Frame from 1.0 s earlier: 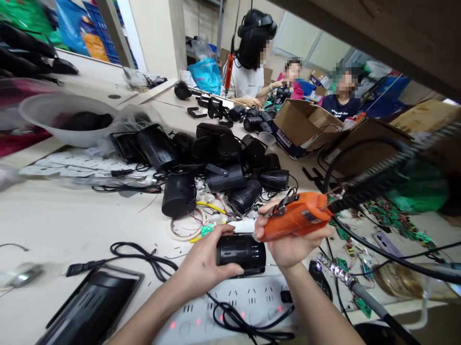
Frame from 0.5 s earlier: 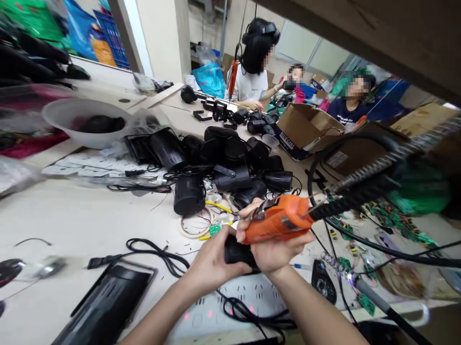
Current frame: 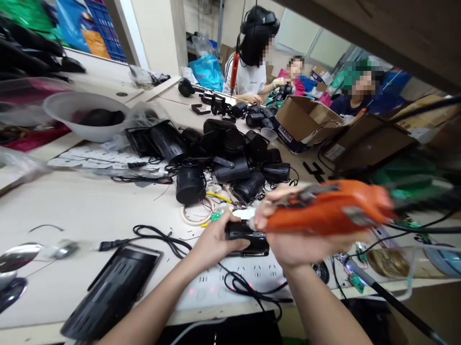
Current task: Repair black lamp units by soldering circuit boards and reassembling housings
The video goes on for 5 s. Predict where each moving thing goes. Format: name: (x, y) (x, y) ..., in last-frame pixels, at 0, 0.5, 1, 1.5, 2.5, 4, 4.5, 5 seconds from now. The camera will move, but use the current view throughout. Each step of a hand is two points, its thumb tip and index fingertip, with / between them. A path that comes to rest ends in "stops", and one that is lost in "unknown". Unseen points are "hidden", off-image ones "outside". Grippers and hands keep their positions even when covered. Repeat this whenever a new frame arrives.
orange electric screwdriver: (321, 209) (284, 254) (362, 227) (341, 200) (355, 206) stops
black lamp unit with cord: (246, 238) (237, 238) (249, 238) (254, 240) (270, 282) (301, 315) (315, 338) (271, 287)
left hand: (246, 242)/(239, 226) (238, 236)/(234, 226) (247, 245)/(242, 225) (239, 252)/(250, 221) (279, 297)/(260, 266) outside/(290, 290) outside/(307, 318) (261, 286)/(257, 280)
right hand: (364, 235)/(273, 200) (330, 273)/(250, 239) (403, 250)/(309, 204) (345, 206)/(346, 198) (299, 276)/(289, 272) (341, 320)/(332, 316) (357, 326)/(339, 324) (313, 298)/(310, 288)

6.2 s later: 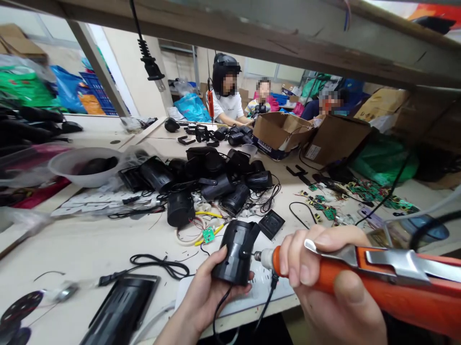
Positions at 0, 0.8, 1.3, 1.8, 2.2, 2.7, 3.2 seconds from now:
orange electric screwdriver: hidden (333, 261) (343, 258) (374, 283) (360, 267) (354, 266) (350, 216)
black lamp unit with cord: (236, 252) (240, 253) (240, 247) (246, 245) (246, 248) (247, 252) (229, 242)
left hand: (229, 246)/(236, 253) (237, 253)/(239, 253) (234, 249)/(236, 235) (245, 264)/(238, 228) (235, 269)/(243, 232) (237, 271)/(247, 237) (237, 257)/(225, 229)
right hand: (351, 277)/(331, 256) (335, 293)/(316, 256) (352, 284)/(328, 249) (378, 312)/(355, 262) (312, 266)/(307, 244) (300, 271)/(295, 251) (299, 202)/(305, 198)

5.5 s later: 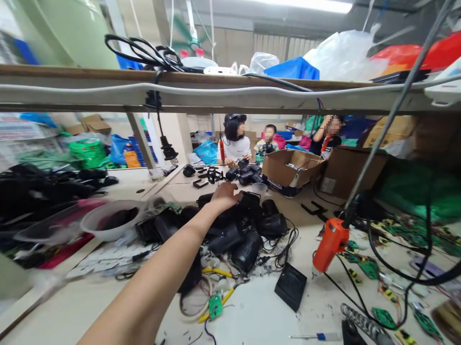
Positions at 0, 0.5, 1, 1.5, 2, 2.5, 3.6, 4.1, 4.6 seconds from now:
orange electric screwdriver: (330, 244) (330, 244) (330, 244) (330, 244) (330, 244) (330, 244) (320, 238) (294, 281) (269, 297)
black lamp unit with cord: (247, 205) (240, 191) (212, 273) (257, 299) (273, 295) (265, 322) (257, 303) (259, 311) (260, 311)
left hand: (241, 192)/(238, 189) (232, 176)/(229, 173) (196, 256)/(191, 255) (229, 289)/(226, 282) (245, 290)/(236, 286) outside/(234, 337) (259, 312)/(249, 286) (266, 334)/(260, 290) (264, 330)/(260, 292)

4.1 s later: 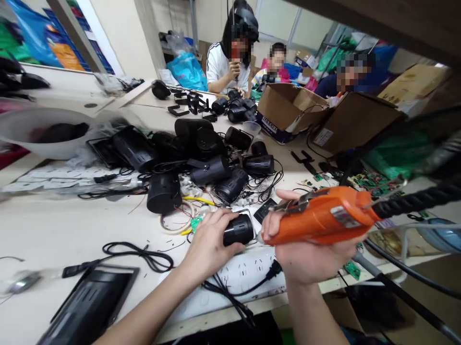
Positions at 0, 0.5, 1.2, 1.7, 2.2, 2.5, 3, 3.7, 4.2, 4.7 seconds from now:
orange electric screwdriver: (321, 217) (268, 232) (258, 214) (262, 179) hidden hidden (185, 187) hidden hidden hidden
black lamp unit with cord: (236, 230) (237, 230) (236, 228) (238, 230) (238, 232) (230, 232) (219, 238) (221, 236) (213, 238) (213, 240)
left hand: (241, 244)/(239, 216) (239, 242)/(239, 218) (240, 238)/(236, 219) (245, 245)/(237, 220) (246, 247)/(241, 220) (229, 249)/(230, 214) (222, 257)/(213, 218) (222, 254)/(217, 224) (220, 251)/(220, 224) (219, 249)/(218, 230)
right hand: (370, 230)/(278, 194) (316, 245)/(254, 217) (303, 227)/(255, 215) (300, 193)/(250, 184) unknown

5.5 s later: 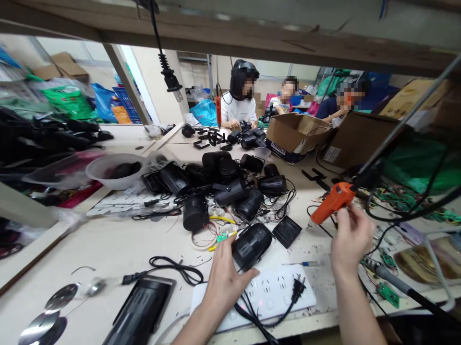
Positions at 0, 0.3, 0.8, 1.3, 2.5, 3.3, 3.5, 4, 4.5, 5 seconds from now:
black lamp housing cover: hidden hidden hidden hidden hidden (138, 271) (153, 253) (147, 245) (155, 246) (155, 246)
left hand: (250, 267)/(236, 237) (242, 268)/(236, 235) (243, 273)/(237, 236) (243, 270)/(234, 232) (242, 266)/(237, 240) (249, 268)/(236, 241) (246, 267)/(237, 242) (235, 260)/(238, 242) (243, 262)/(241, 245) (248, 268)/(241, 246)
right hand: (335, 216)/(344, 212) (239, 261)/(257, 229) (246, 258)/(260, 225) (246, 255)/(261, 224) (245, 257)/(257, 225) (140, 291)/(162, 232) (126, 288)/(157, 240) (121, 281)/(146, 238) (188, 241)/(189, 237) (287, 267)/(282, 266)

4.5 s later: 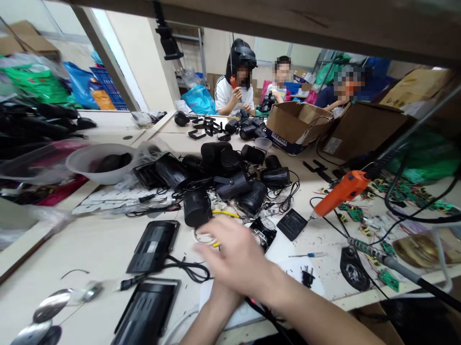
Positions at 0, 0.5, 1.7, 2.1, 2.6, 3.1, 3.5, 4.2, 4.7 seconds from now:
black lamp unit with cord: (262, 233) (257, 239) stops
left hand: (249, 257)/(247, 240) (255, 263)/(246, 242) (256, 262)/(244, 244) (256, 261)/(237, 234) (260, 258)/(239, 231) (259, 258)/(239, 230) (260, 259)/(236, 227) (259, 259)/(237, 227) (256, 260)/(238, 228)
right hand: (194, 243)/(195, 238) (297, 262)/(292, 261) (269, 238)/(264, 248) (321, 278)/(301, 266) (320, 283)/(307, 271) (303, 276)/(297, 269) (305, 273)/(301, 276) (299, 275)/(297, 285) (293, 275)/(291, 275)

